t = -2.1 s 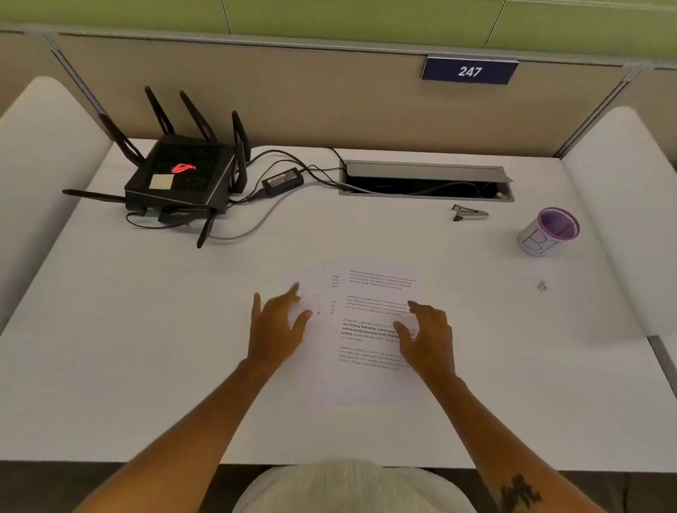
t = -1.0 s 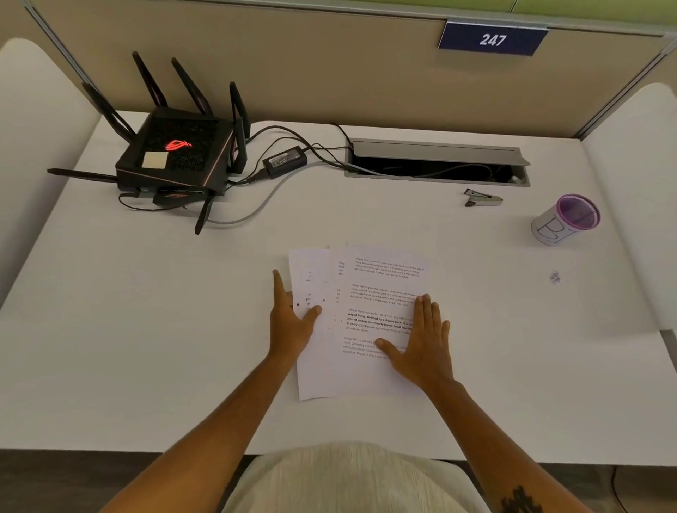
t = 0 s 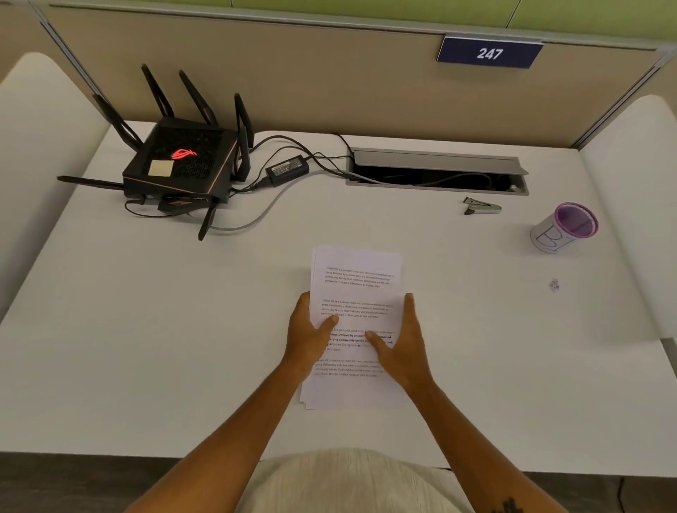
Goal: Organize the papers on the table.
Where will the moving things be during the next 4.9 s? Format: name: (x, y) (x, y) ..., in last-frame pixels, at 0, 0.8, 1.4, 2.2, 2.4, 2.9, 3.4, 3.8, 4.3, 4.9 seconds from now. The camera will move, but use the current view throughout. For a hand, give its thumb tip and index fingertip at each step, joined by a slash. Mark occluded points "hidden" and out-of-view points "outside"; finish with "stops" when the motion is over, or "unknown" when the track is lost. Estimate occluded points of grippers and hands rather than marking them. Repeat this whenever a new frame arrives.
stack of printed paper sheets: (355, 326) (379, 269) (388, 274) (332, 272) (345, 279) (374, 282) (381, 288) (382, 293) (349, 289) (377, 304)
left hand: (336, 312)/(322, 294) (339, 268)/(328, 250) (352, 277)/(335, 256) (322, 293)/(310, 278) (329, 300)/(317, 285) (311, 281)/(302, 267) (327, 299)/(323, 291) (326, 305)/(320, 295) (311, 313)/(301, 299) (321, 318)/(318, 303)
right hand: (367, 332)/(408, 297) (412, 285)/(420, 269) (408, 293)/(423, 270) (403, 309)/(401, 295) (397, 310)/(404, 294) (442, 287)/(442, 277) (434, 304)/(435, 295) (435, 303)/(433, 295) (436, 295)/(424, 287) (411, 307)/(414, 289)

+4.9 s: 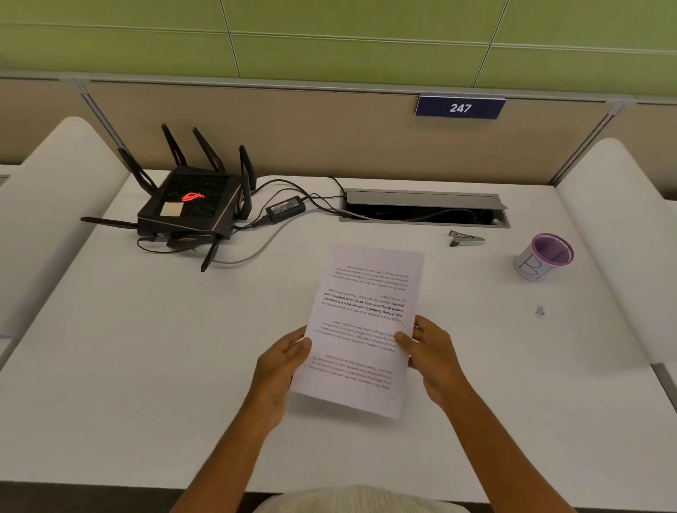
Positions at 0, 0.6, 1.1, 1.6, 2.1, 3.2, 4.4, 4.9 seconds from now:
stack of printed paper sheets: (363, 328) (375, 300) (376, 310) (335, 305) (343, 329) (366, 329) (390, 370) (387, 369)
left hand: (309, 340)/(308, 328) (341, 302)/(335, 285) (348, 319)/(340, 303) (316, 318)/(312, 308) (307, 339)/(299, 324) (313, 336)/(307, 326) (345, 327)/(353, 322) (354, 305)/(360, 309)
right hand: (395, 331)/(398, 314) (408, 313)/(407, 297) (405, 323)/(402, 309) (409, 331)/(401, 325) (400, 340)/(399, 329) (425, 334)/(424, 324) (389, 307)/(384, 307) (389, 309)/(386, 311)

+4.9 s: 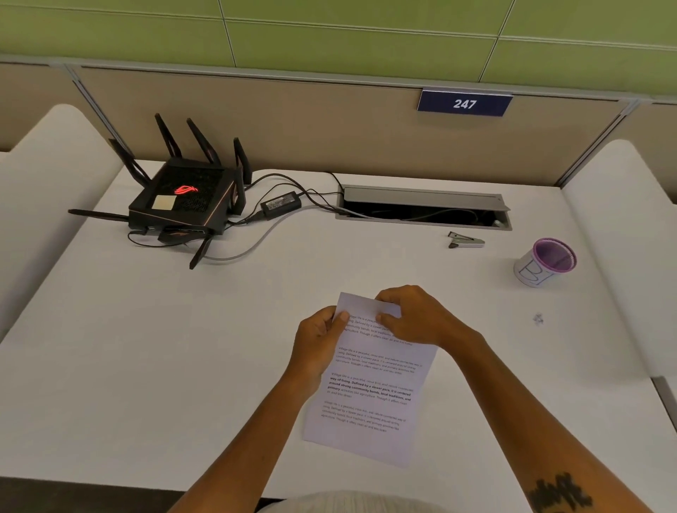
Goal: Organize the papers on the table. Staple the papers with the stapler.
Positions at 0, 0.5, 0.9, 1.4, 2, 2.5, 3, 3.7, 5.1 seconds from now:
stack of printed paper sheets: (374, 377) (357, 372) (355, 363) (353, 362) (340, 380) (335, 391) (328, 398) (329, 398) (339, 399)
small metal stapler: (465, 241) (465, 241) (465, 241) (458, 241) (394, 271) (357, 305) (348, 317) (343, 317) (343, 322)
left hand: (343, 310)/(350, 314) (336, 304)/(345, 310) (337, 305)/(344, 309) (332, 305)/(338, 308) (326, 313)/(330, 307) (329, 322)/(333, 320) (329, 322)/(335, 320) (333, 321)/(332, 310) (338, 326)/(336, 321)
right hand: (380, 315)/(377, 317) (421, 278)/(424, 263) (450, 253)/(460, 227) (453, 247)/(453, 233) (381, 280)/(380, 262) (344, 314)/(339, 295) (338, 328)/(334, 310) (339, 320)/(336, 310) (338, 323)/(334, 321)

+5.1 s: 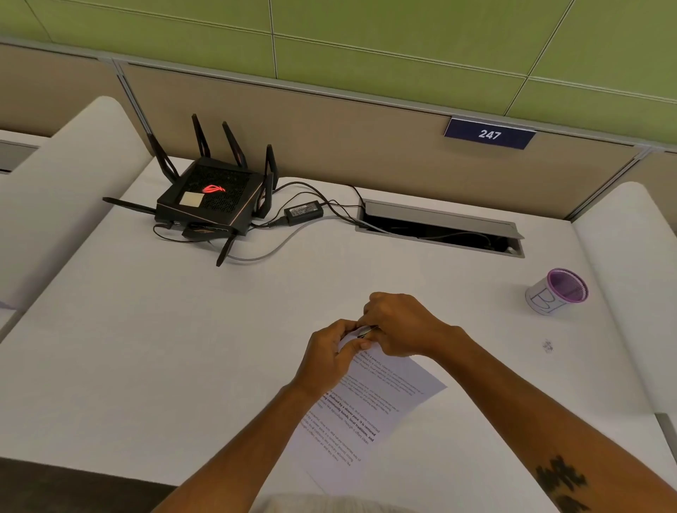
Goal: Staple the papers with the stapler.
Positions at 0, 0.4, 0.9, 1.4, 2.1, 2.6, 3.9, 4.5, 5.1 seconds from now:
stack of printed paper sheets: (360, 407) (356, 407) (354, 403) (359, 375) (373, 344) (375, 362) (355, 352) (342, 310) (333, 279)
small metal stapler: (367, 331) (372, 331) (387, 312) (387, 321) (394, 331) (450, 320) (440, 355) (405, 333) (378, 292)
left hand: (363, 335)/(359, 329) (367, 342)/(362, 313) (350, 328)/(352, 323) (341, 302)/(339, 300) (356, 302)/(366, 290) (384, 325)/(376, 292) (332, 315)/(335, 294) (310, 307)/(301, 284) (304, 288)/(300, 267)
right hand: (364, 331)/(359, 330) (367, 332)/(362, 325) (377, 326)/(372, 301) (362, 329)/(375, 324) (372, 326)/(375, 309) (411, 312)/(414, 316) (408, 339)/(421, 323) (379, 329)/(383, 324) (358, 293)/(364, 294)

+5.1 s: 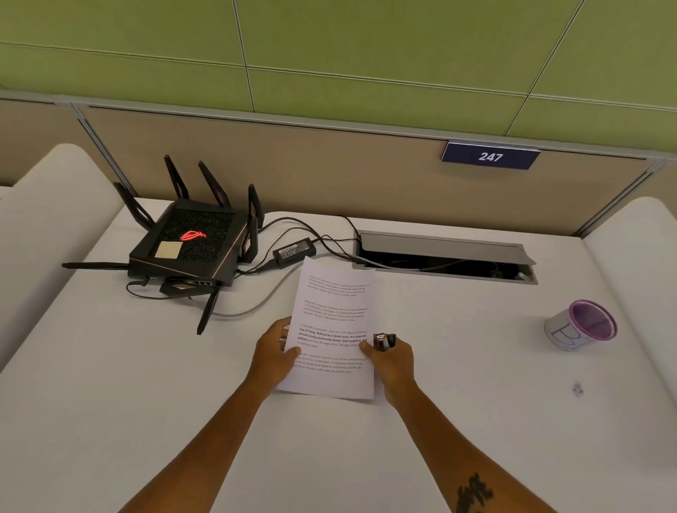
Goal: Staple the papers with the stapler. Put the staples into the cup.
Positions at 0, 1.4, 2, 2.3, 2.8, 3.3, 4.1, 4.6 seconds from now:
small metal stapler: (384, 342) (437, 329) (471, 304) (469, 298) (475, 301) stops
left hand: (300, 346)/(294, 320) (338, 378)/(318, 342) (391, 399)/(370, 357) (405, 401)/(383, 360) (423, 402)/(402, 362) (477, 429)/(450, 381) (499, 460)/(456, 399) (498, 461)/(456, 399)
right hand: (361, 347)/(369, 347) (429, 332)/(427, 320) (480, 313)/(475, 296) (480, 305)/(473, 287) (481, 321)/(493, 294) (543, 401)/(562, 369) (573, 406)/(589, 382) (593, 401)/(579, 392)

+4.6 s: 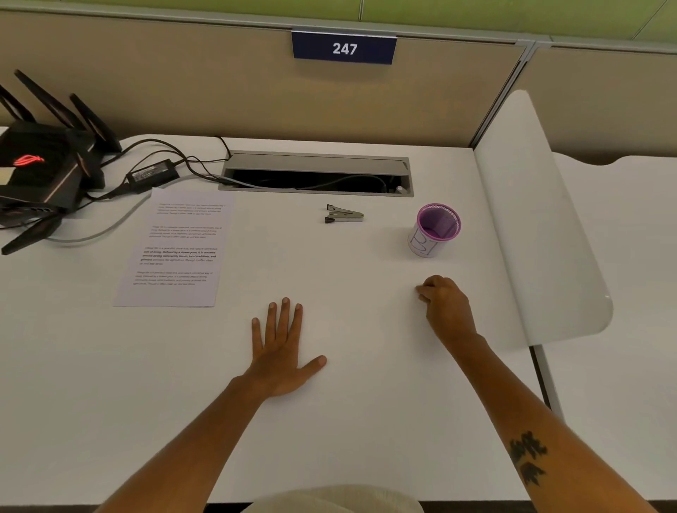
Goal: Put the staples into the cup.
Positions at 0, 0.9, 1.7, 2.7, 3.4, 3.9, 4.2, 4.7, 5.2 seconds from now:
small clump of loose staples: (430, 289) (439, 286) (435, 228) hidden hidden hidden hidden hidden hidden
right hand: (433, 299)/(423, 293) (441, 292)/(437, 284) (440, 223)/(448, 216) (450, 245)/(448, 240) (399, 313)/(435, 298) (414, 311)/(435, 294) (414, 310)/(428, 291) (417, 292)/(420, 291) (423, 291)/(420, 295)

